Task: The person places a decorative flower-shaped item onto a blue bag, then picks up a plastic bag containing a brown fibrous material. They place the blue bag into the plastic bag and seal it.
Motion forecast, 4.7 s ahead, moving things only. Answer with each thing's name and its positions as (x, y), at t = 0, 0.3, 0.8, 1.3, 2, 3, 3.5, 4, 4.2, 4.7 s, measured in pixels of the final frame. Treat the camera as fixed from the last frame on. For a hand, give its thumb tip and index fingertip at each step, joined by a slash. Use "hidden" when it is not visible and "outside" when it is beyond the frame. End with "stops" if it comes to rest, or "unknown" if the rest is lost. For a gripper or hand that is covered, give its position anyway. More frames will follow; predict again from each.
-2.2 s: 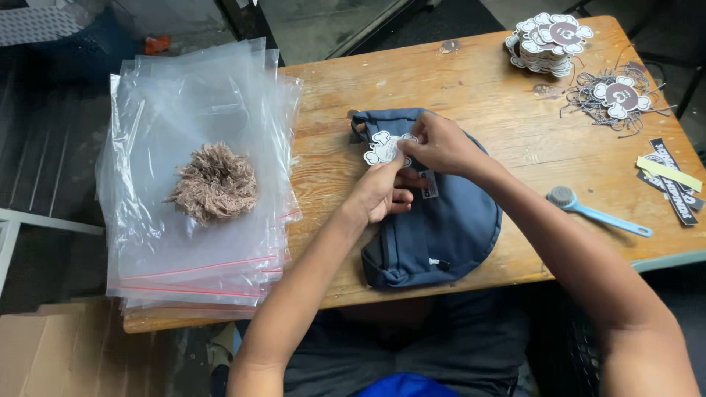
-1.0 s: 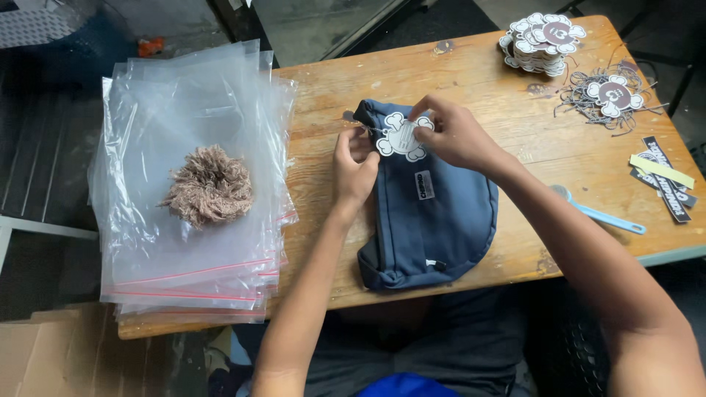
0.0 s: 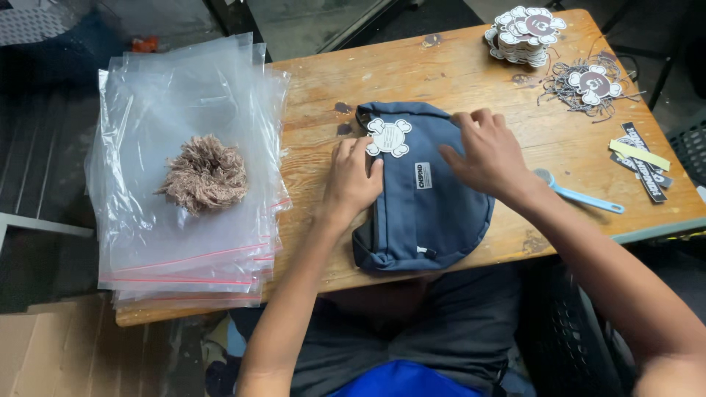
white flower-shaped hang tag: (388, 137) (388, 137) (388, 137) (388, 137) (436, 117) (474, 107) (484, 109) stops
blue fabric bag: (424, 187) (423, 191) (409, 188) (415, 189) (467, 176) (526, 159) (537, 164) (534, 155) stops
light blue brush: (577, 196) (577, 196) (577, 196) (577, 196) (577, 196) (606, 201) (638, 161) (610, 138) (606, 148) (606, 148)
left hand: (379, 162)/(372, 141) (401, 174)/(399, 148) (403, 191)/(396, 152) (411, 194)/(399, 154) (465, 154)/(461, 137) (508, 161)/(511, 135) (521, 167)/(525, 138) (489, 186)/(501, 168) (416, 200)/(421, 185) (180, 225)/(169, 207)
right hand: (444, 150)/(454, 121) (441, 183)/(455, 149) (411, 190)/(417, 148) (410, 147)/(454, 113) (439, 123)/(457, 114) (597, 222)/(605, 202) (641, 181)/(660, 186) (613, 151)/(620, 150) (517, 148)/(531, 151) (242, 214)/(220, 177)

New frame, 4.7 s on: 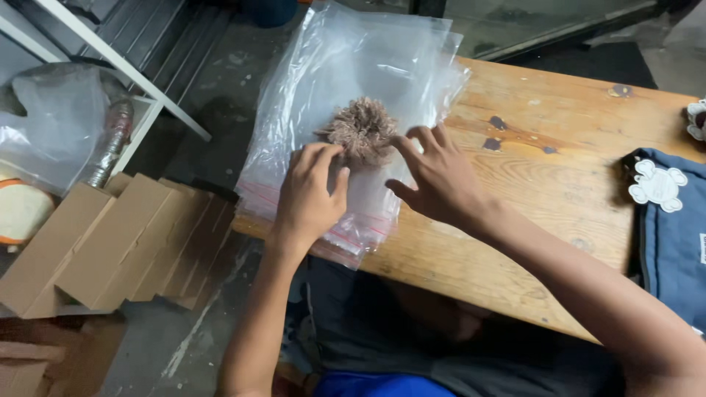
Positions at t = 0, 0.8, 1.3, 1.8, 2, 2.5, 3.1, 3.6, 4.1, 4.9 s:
brown fluffy duster: (361, 131) (408, 158) (537, 227) (463, 245) (443, 247) (484, 132) (486, 145) (491, 257) (513, 169) (528, 235)
clear plastic zip bag: (347, 127) (438, 125) (510, 214) (520, 217) (518, 212) (501, 225) (509, 216) (517, 209) (519, 192) (515, 194)
left hand: (345, 170)/(341, 151) (402, 186)/(393, 136) (492, 276)/(486, 227) (449, 273)/(446, 261) (437, 273)/(435, 266) (438, 268)/(440, 260) (446, 273)/(449, 242) (490, 275)/(489, 236) (507, 249)/(491, 197) (498, 264)/(485, 214)
right hand: (394, 184)/(393, 143) (425, 180)/(421, 139) (536, 255)/(552, 198) (481, 259)/(469, 224) (438, 257)/(425, 237) (477, 127)/(478, 121) (488, 143)/(481, 135) (497, 265)/(504, 258) (519, 173)/(521, 160) (536, 249)/(543, 229)

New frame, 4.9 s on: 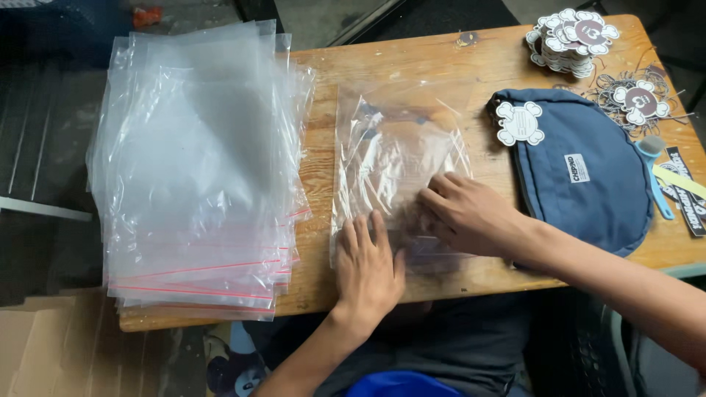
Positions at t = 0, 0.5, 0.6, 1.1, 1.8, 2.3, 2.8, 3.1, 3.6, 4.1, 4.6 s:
brown fluffy duster: (421, 216) (436, 203) (431, 173) (435, 78) (489, 93) (424, 170) (466, 165) (491, 184) (454, 152) (355, 251) (345, 201)
clear plastic zip bag: (402, 176) (408, 177) (409, 175) (405, 178) (465, 159) (402, 185) (404, 186) (408, 183) (425, 197) (422, 205) (424, 191)
left hand: (404, 256)/(375, 213) (433, 264)/(406, 211) (431, 262)/(406, 210) (431, 257)/(407, 207) (416, 227)/(417, 172) (370, 175)/(383, 182) (359, 168)/(360, 156) (356, 168)/(362, 162) (375, 185)/(351, 156) (365, 289)/(363, 294) (362, 241)/(364, 226)
right hand: (433, 227)/(432, 206) (452, 212)/(444, 189) (447, 174)/(440, 154) (435, 81)/(450, 72) (465, 95)/(448, 78) (426, 195)/(426, 153) (445, 166)/(475, 153) (474, 188)/(496, 170) (458, 163)/(466, 147) (353, 259)/(355, 236) (356, 202)/(347, 190)

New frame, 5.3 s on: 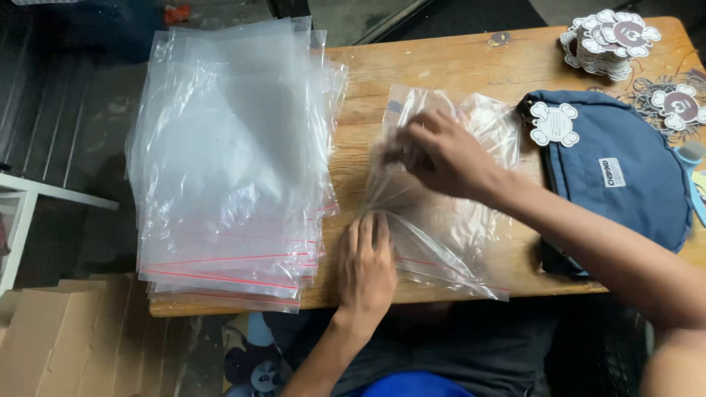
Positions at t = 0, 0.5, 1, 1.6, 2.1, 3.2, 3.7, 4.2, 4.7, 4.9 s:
white flower-shaped hang tag: (554, 125) (554, 125) (554, 125) (554, 125) (554, 125) (554, 125) (554, 125) (548, 109) (528, 111) (478, 134)
blue fabric bag: (614, 181) (614, 181) (614, 181) (614, 181) (614, 181) (614, 181) (620, 184) (609, 184) (617, 184) (556, 206)
brown fluffy duster: (399, 152) (443, 195) (444, 109) (475, 155) (451, 115) (252, 148) stops
clear plastic zip bag: (447, 193) (446, 192) (444, 191) (445, 192) (442, 190) (430, 193) (435, 198) stops
left hand: (389, 242)/(382, 216) (431, 268)/(420, 233) (430, 266)/(417, 232) (460, 269)/(450, 229) (447, 256)/(448, 238) (398, 272)/(395, 255) (536, 255)/(541, 216) (564, 244)/(557, 207) (514, 263)/(528, 234) (447, 278)/(460, 226)
right hand: (405, 160)/(402, 143) (456, 202)/(453, 189) (461, 110)/(464, 102) (478, 156)/(489, 141) (460, 110)/(470, 90) (465, 167)/(483, 139) (623, 191)/(702, 199) (639, 202)/outside (625, 225)/(682, 171) (590, 231)/(596, 203)

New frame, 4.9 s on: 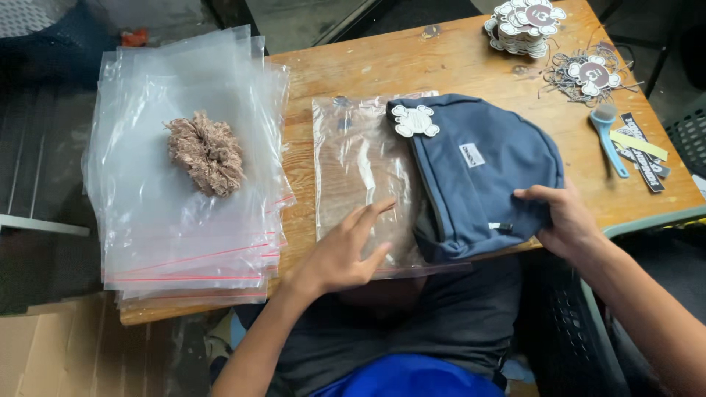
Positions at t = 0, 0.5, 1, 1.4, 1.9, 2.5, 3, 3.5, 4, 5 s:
white flower-shaped hang tag: (415, 120) (414, 103) (411, 114) (404, 119) (420, 129) (406, 143) (397, 144) (410, 137) (406, 154) (403, 155)
blue fabric bag: (485, 175) (479, 153) (479, 168) (474, 172) (495, 180) (484, 186) (447, 175) (467, 166) (478, 176) (456, 180)
clear plastic zip bag: (375, 185) (372, 169) (378, 127) (367, 137) (376, 141) (368, 127) (366, 123) (371, 126) (354, 94) (367, 108)
left hand: (388, 249)/(395, 200) (382, 226)/(386, 192) (397, 166)/(386, 141) (376, 197)/(368, 178) (370, 193)/(363, 190) (384, 177)/(376, 174) (386, 173)/(377, 174) (380, 181)/(373, 178) (376, 159)/(371, 145) (392, 155)/(387, 159)
right hand: (517, 195)/(522, 170) (514, 171)/(527, 144) (517, 170)/(524, 165) (502, 175)/(502, 156) (526, 185)/(527, 164) (500, 149)/(527, 131) (415, 216)/(459, 123) (459, 186)/(470, 150) (497, 215)/(479, 167) (451, 203)/(470, 157)

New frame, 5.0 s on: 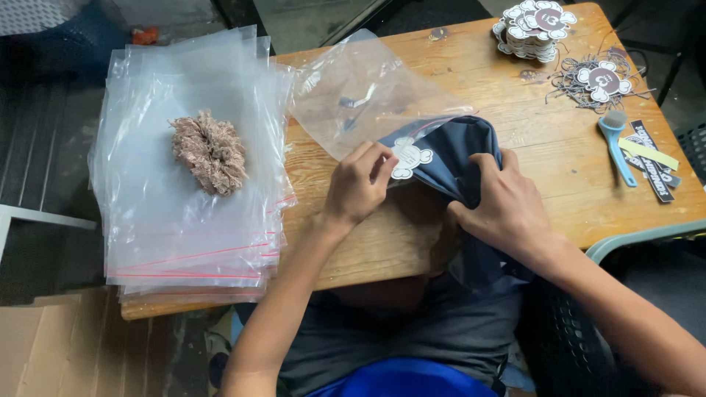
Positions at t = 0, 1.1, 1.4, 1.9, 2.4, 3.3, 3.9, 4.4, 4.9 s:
white flower-shaped hang tag: (408, 158) (369, 155) (371, 158) (368, 140) (364, 119) (359, 85) (362, 78) (363, 77) (358, 82)
blue fabric bag: (461, 185) (420, 212) (419, 220) (414, 199) (408, 178) (401, 133) (400, 125) (400, 124) (398, 130)
clear plastic zip bag: (373, 110) (382, 118) (390, 123) (397, 119) (390, 119) (396, 115) (399, 122) (400, 125) (399, 133)
left hand: (396, 159)/(392, 162) (382, 207)/(363, 187) (388, 250)/(362, 191) (384, 258)/(367, 190) (381, 239)/(367, 192) (383, 208)/(358, 189) (378, 195)/(362, 184) (361, 201)/(353, 183) (355, 210)/(355, 194)
right hand: (455, 208)/(476, 162) (460, 173)/(474, 153) (465, 215)/(484, 167) (454, 217)/(473, 155) (449, 216)/(468, 154) (441, 201)/(458, 178) (426, 193)/(448, 175) (439, 194)/(434, 167) (486, 199)/(464, 169)

